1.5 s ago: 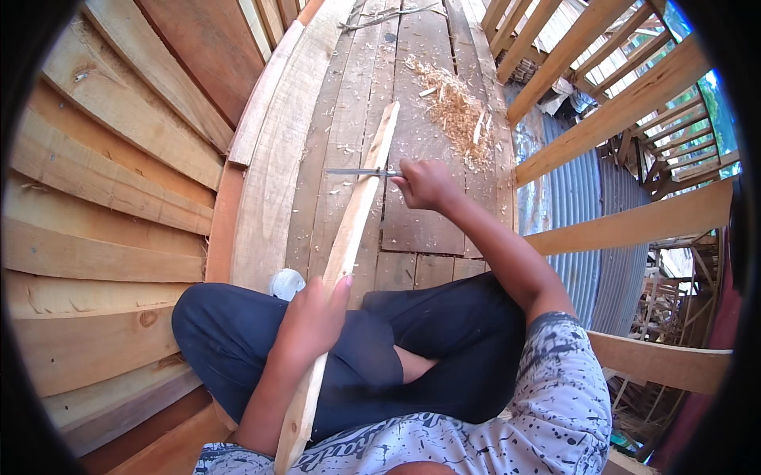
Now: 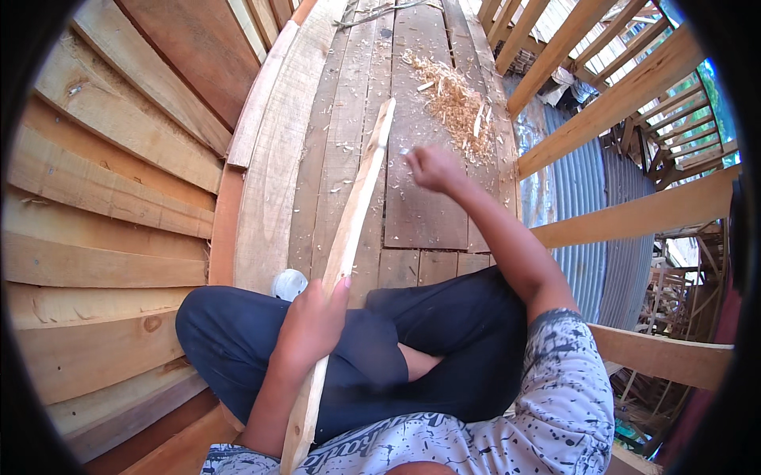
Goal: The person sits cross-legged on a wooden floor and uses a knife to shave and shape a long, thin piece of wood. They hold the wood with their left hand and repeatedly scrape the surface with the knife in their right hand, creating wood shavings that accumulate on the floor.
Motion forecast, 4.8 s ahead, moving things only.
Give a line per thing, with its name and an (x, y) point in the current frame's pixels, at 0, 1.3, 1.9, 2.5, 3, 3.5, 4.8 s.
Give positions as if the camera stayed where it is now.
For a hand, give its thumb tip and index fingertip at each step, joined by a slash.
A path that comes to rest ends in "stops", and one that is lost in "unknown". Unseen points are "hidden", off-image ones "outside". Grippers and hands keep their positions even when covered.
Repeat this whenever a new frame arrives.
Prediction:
long pale wooden stick: (338, 271) (312, 274) stops
knife with dark handle: (402, 152) (404, 214) (392, 200) (383, 183) (380, 219) (374, 266) (421, 216)
left hand: (346, 284)/(327, 303) (304, 271)/(319, 296) stops
right hand: (400, 165)/(413, 170) (424, 196)/(419, 186) (413, 195)/(406, 181) (398, 191)/(389, 184) (412, 210)/(381, 208) (404, 241)/(380, 243) (445, 202)/(430, 194)

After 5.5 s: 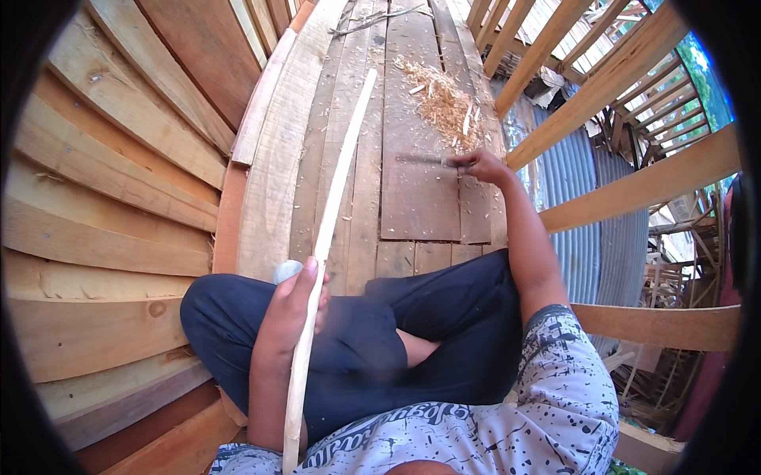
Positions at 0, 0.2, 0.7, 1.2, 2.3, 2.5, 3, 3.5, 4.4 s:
knife with dark handle: (442, 160) (432, 180) (449, 144) (459, 160) (440, 148) (422, 176) (420, 176) (420, 176) (375, 210)
right hand: (457, 171)/(447, 159) (453, 185)/(441, 175) (457, 164)/(451, 151) (474, 171)/(465, 159) (453, 162)/(450, 154) (441, 183)/(438, 174) (412, 268)/(415, 254) (401, 202)/(404, 202) (398, 210)/(382, 205)

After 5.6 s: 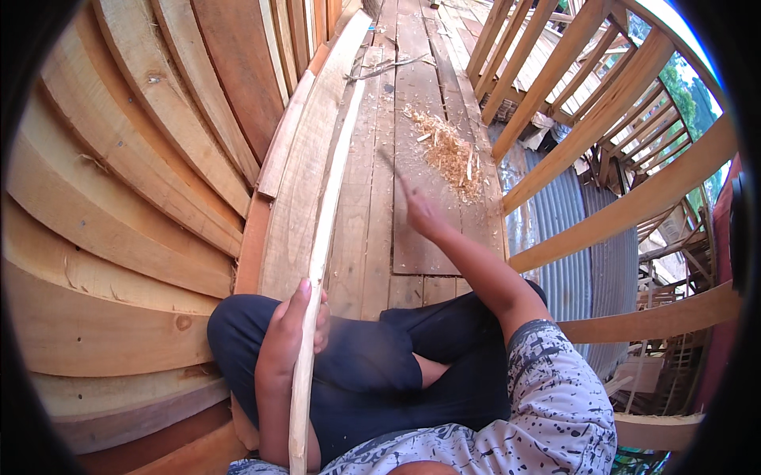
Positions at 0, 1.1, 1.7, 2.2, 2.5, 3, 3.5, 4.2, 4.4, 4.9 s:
long pale wooden stick: (316, 271) (330, 246) (325, 247) (323, 248) (321, 249) (322, 263) (351, 277) (346, 288) (341, 287) (359, 295)
knife with dark handle: (398, 176) hidden (374, 142) (360, 159) (385, 153) (434, 161) (428, 203) (376, 247) (361, 258) (401, 226)
right hand: (413, 203)/(404, 175) (403, 164)/(418, 148) (382, 156)/(379, 144) (378, 178)/(364, 155) (397, 178)/(391, 153) (432, 168)/(431, 179) (416, 204)/(414, 210) (373, 253)/(385, 250) (367, 259)/(380, 258) (397, 236)/(408, 241)

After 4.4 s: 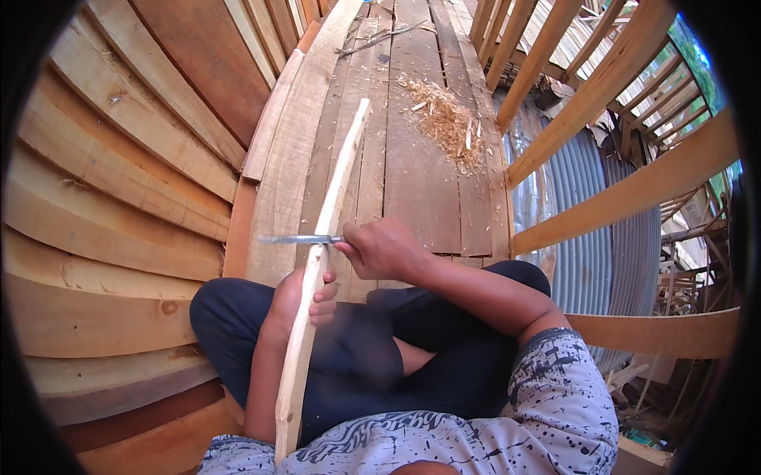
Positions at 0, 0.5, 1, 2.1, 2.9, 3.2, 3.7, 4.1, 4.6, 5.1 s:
long pale wooden stick: (315, 270) (337, 277) (340, 279) stops
knife with dark handle: (332, 240) (376, 204) (389, 191) (394, 187) (388, 188) (390, 186) (392, 188) (387, 180) (389, 180) (386, 188)
left hand: (315, 256)/(326, 278) (328, 258)/(338, 291) (330, 264)/(341, 296) (337, 268)/(344, 297) (338, 275)/(339, 299) stops
right hand: (347, 239)/(361, 237) (380, 214)/(395, 218) (391, 209)/(400, 213) (400, 192)/(413, 193) (389, 202)/(403, 204) (396, 190)/(406, 190) (398, 190)/(411, 194) (392, 189)/(404, 192) (390, 183)/(405, 186) (391, 196)/(401, 193)

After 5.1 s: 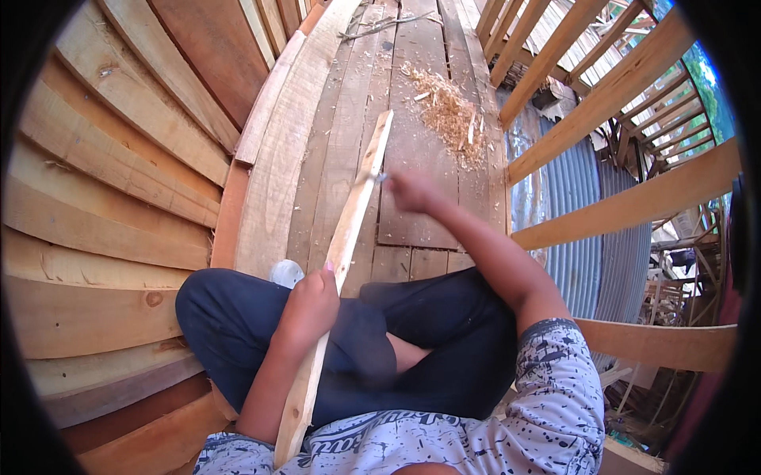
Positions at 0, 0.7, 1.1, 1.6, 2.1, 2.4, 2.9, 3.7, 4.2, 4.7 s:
long pale wooden stick: (334, 274) (330, 273) (333, 272) (333, 273) (333, 272) (333, 272) (340, 266) (339, 257) stops
knife with dark handle: (380, 178) (362, 204) (389, 168) (377, 196) (373, 206) (373, 205) (379, 171) (392, 170) (387, 164) (382, 172)
right hand: (386, 187)/(396, 184) (369, 207)/(379, 203) (391, 173)/(399, 173) (382, 190)/(389, 188) (379, 195)/(387, 192) (383, 196)/(389, 196) (379, 182)/(392, 186) (389, 178)/(398, 179) (388, 170)/(398, 174) (383, 181)/(393, 182)

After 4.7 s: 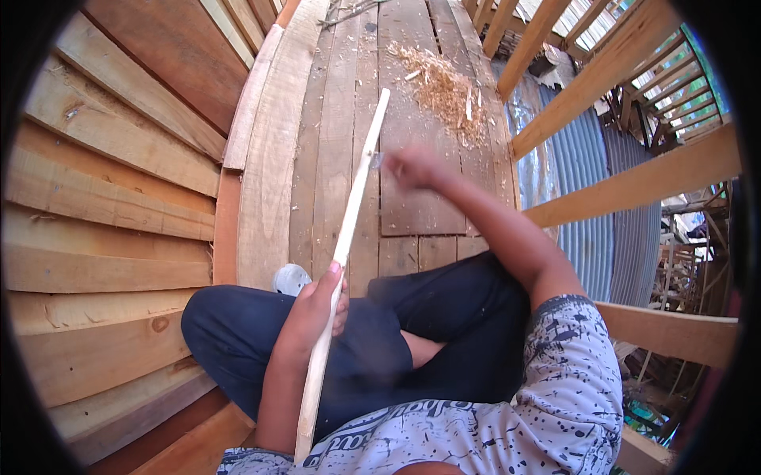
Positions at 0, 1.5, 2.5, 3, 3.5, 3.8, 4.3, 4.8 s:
knife with dark handle: (378, 160) (398, 122) (349, 186) (368, 167) (371, 163) (369, 169) (366, 166) (363, 167)
left hand: (338, 264)/(345, 292) (323, 267)/(345, 295) stops
right hand: (380, 170)/(391, 170) (402, 128)/(421, 156) (351, 183)/(386, 212) (367, 161)/(397, 193) (372, 160)/(402, 191) (369, 165)/(399, 197) (366, 164)/(388, 195) (365, 162)/(396, 193)

